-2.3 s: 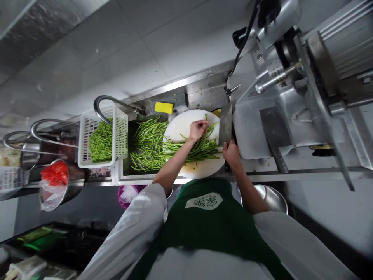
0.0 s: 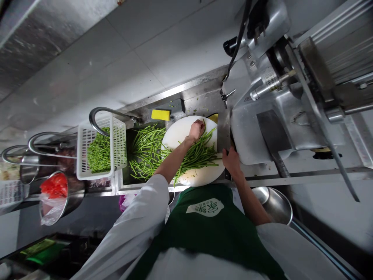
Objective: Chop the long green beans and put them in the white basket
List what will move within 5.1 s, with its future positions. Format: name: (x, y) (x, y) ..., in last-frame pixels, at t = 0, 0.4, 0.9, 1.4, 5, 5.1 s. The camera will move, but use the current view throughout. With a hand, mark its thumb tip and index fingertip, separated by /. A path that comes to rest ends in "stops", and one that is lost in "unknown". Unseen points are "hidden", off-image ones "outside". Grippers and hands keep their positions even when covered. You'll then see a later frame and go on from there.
bunch of long green beans: (195, 155) (195, 155) (195, 155) (195, 154) (187, 161) (187, 161)
left hand: (202, 127)/(205, 128) (202, 126)/(204, 126) (199, 127)/(200, 126) (199, 132)/(204, 133) (126, 227)/(126, 220) (127, 219)/(128, 210)

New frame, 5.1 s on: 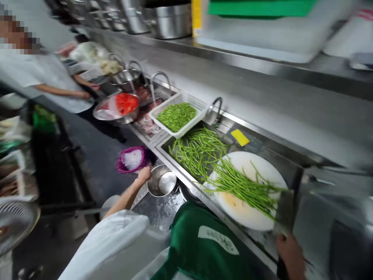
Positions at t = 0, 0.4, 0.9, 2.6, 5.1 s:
bunch of long green beans: (244, 187) (247, 188) (246, 185) hidden (232, 178)
left hand: (151, 173)/(154, 167) (236, 174)/(238, 165) (246, 197)/(254, 180) unknown

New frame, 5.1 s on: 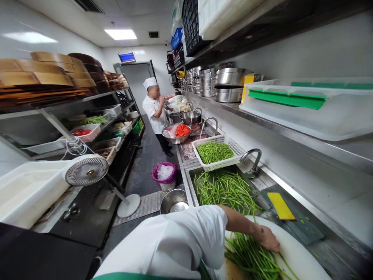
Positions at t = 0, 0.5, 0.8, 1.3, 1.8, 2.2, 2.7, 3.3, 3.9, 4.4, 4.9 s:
bunch of long green beans: (252, 257) (260, 265) outside outside outside (272, 277) (272, 278) outside outside (273, 278) outside
left hand: (268, 242)/(272, 245) (244, 220)/(245, 225) (175, 185)/(176, 183) (255, 221)/(257, 222) outside outside (263, 273)/(283, 268) (291, 272)/(299, 266) (294, 266)/(292, 260) (255, 256)/(248, 249) (283, 273)/(273, 264)

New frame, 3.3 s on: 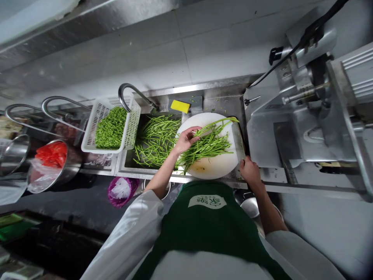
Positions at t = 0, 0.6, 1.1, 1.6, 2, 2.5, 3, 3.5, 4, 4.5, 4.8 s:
left hand: (200, 138)/(200, 130) (197, 135)/(197, 132) (192, 150)/(188, 153) (198, 144)/(195, 146) (201, 142)/(194, 129) (213, 157)/(210, 139) (213, 161)/(208, 138) (208, 153)/(204, 134) (220, 127)/(220, 125) (214, 116)/(216, 114) (203, 108)/(201, 103)
right hand: (243, 161)/(244, 162) (242, 162)/(244, 162) (242, 162)/(243, 161) (242, 161)/(243, 162) (242, 161)/(243, 161) (245, 157)/(246, 155) (242, 155)/(243, 154) (245, 157)/(244, 155) stops

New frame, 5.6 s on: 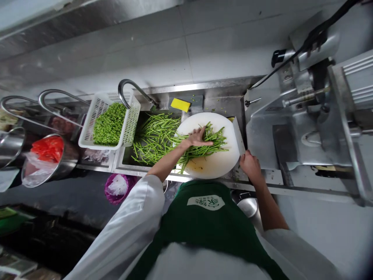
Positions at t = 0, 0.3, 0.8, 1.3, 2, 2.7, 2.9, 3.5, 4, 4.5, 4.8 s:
steel cleaver: (238, 137) (240, 137) (233, 140) (233, 139) (234, 139) (235, 137) (235, 138) (235, 137) (235, 137) (220, 131) (215, 131)
left hand: (212, 146)/(205, 128) (211, 154)/(210, 136) (209, 148)/(199, 128) (213, 153)/(212, 136) (216, 131)/(212, 128) (214, 158)/(208, 134) (210, 162)/(208, 136) (205, 150)/(202, 131) (204, 151)/(199, 139) (202, 154)/(198, 140) (200, 155)/(198, 141)
right hand: (244, 156)/(244, 156) (243, 156)/(244, 156) (236, 160)/(237, 159) (236, 159)/(237, 159) (237, 160)/(238, 158) (238, 160)/(238, 157) (238, 159)/(239, 156) (237, 157)/(239, 155) (238, 157)/(238, 155) (229, 152)/(229, 148) (226, 150)/(227, 147)

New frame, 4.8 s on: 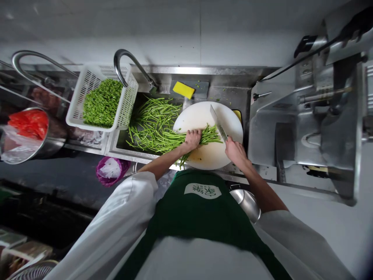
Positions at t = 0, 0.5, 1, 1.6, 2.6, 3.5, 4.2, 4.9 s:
steel cleaver: (219, 124) (218, 125) (218, 126) (213, 128) (209, 128) (206, 124) (207, 132) (204, 131)
right hand: (227, 144)/(228, 141) (226, 145)/(227, 142) (226, 148)/(227, 146) (222, 147)/(222, 146) (217, 147)/(218, 146) (213, 143)/(214, 142) (215, 151)/(216, 152) (213, 150)/(214, 151)

